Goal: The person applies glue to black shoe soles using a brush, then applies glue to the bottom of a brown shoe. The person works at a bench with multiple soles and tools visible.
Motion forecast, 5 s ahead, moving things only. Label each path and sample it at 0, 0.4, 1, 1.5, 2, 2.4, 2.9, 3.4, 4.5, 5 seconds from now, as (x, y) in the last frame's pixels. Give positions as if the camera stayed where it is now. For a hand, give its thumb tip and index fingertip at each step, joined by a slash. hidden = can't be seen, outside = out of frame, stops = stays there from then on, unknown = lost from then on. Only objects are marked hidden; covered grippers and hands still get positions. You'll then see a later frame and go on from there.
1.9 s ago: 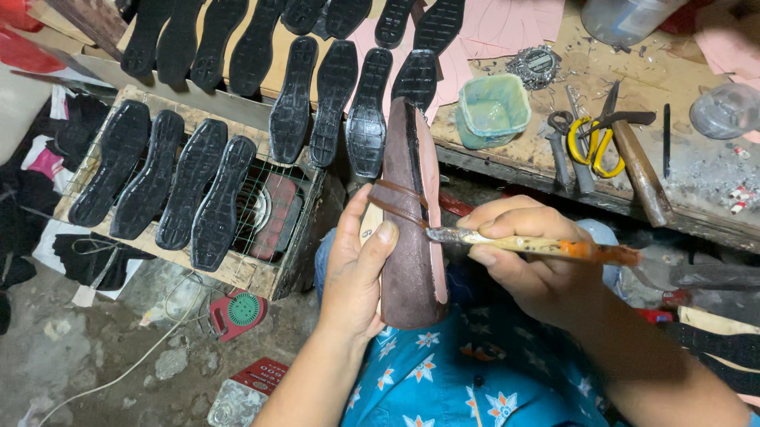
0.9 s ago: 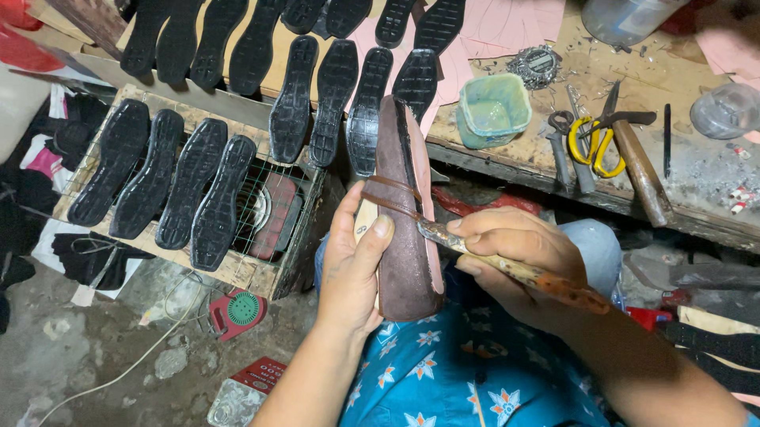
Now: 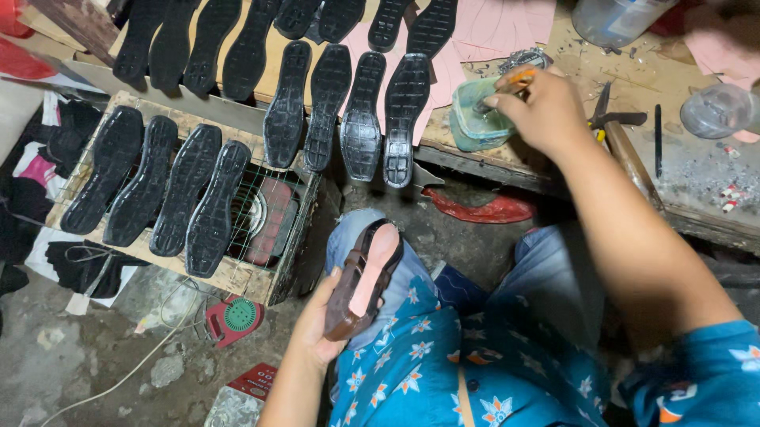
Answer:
brown shoe with pink underside: (363, 280) (351, 276) (353, 277) (433, 188) (451, 177) (447, 175) (446, 173) (438, 166) (437, 163) (442, 165)
glue brush with orange-tipped wooden handle: (508, 89) (515, 81) (556, 128) (593, 239) (571, 272) (574, 275) (566, 287) (563, 280) (553, 304) (547, 283)
left hand: (335, 269)/(364, 270) (284, 292)/(318, 269) (347, 320)/(322, 269) (437, 273)/(401, 220) (452, 264)/(429, 224) (449, 261)/(429, 221) (448, 264)/(434, 224) (444, 252)/(423, 219) (442, 249)/(419, 209) (447, 245)/(425, 208)
right hand: (491, 101)/(504, 85) (498, 90)/(508, 82) (566, 113)/(545, 123) (537, 243)/(550, 214) (514, 252)/(532, 231) (509, 254)/(526, 233) (506, 260)/(532, 239) (497, 266)/(512, 240) (484, 285)/(506, 261) (492, 270)/(507, 244)

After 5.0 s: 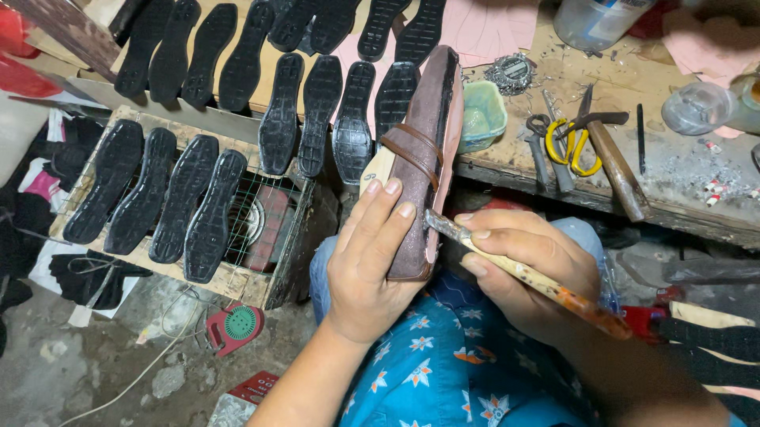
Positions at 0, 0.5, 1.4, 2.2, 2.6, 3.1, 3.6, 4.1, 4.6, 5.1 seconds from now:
brown shoe with pink underside: (424, 164) (420, 167) (428, 171) (440, 185) (440, 189) (446, 203) (432, 234) (427, 240) (443, 253) (445, 258)
glue brush with orange-tipped wooden handle: (525, 273) (516, 311) (525, 295) (531, 271) (525, 287) (526, 287) (532, 263) (527, 267) (542, 248) (529, 254)
left hand: (433, 241)/(408, 205) (432, 250)/(401, 196) (435, 249)/(407, 190) (451, 249)/(416, 186) (442, 251)/(415, 184) (443, 263)/(419, 191) (452, 275)/(420, 208) (443, 272)/(417, 210) (425, 269)/(422, 211) (427, 270)/(425, 213)
right hand: (474, 262)/(486, 236) (460, 295)/(473, 269) (471, 281)/(479, 254) (475, 259)/(483, 236) (469, 276)/(475, 252) (470, 280)/(480, 261) (478, 261)/(483, 239) (472, 266)/(481, 246) (489, 250)/(490, 227) (476, 258)/(477, 238)

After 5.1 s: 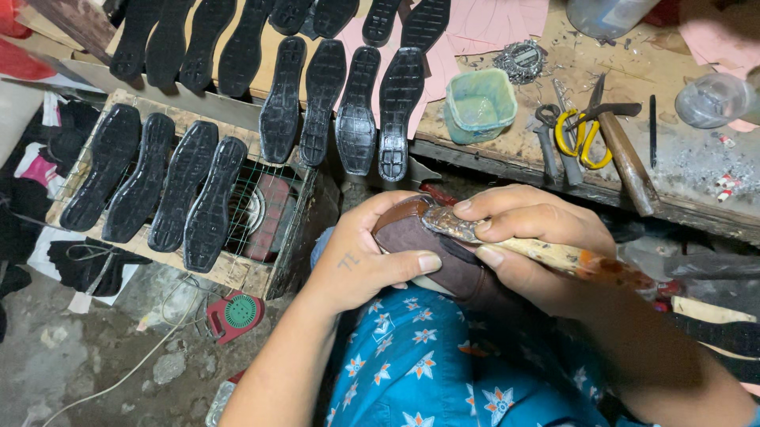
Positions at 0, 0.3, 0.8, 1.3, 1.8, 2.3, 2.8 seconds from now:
brown shoe with pink underside: (451, 251) (451, 255) (454, 258) (453, 252) (437, 242) (430, 239) (423, 237)
glue brush with orange-tipped wooden handle: (540, 250) (540, 250) (545, 252) (576, 245) (567, 228) (550, 268) (544, 247)
left hand: (434, 264)/(431, 205) (432, 260)/(429, 207) (428, 257)/(427, 207) (425, 265)/(422, 203) (432, 291)/(431, 205) (429, 290)/(427, 203) (404, 267)/(395, 197)
right hand: (485, 253)/(487, 232) (486, 256)/(490, 238) (496, 260)/(497, 241) (519, 254)/(517, 242) (500, 252)/(509, 225) (488, 268)/(496, 245) (494, 247)/(500, 233)

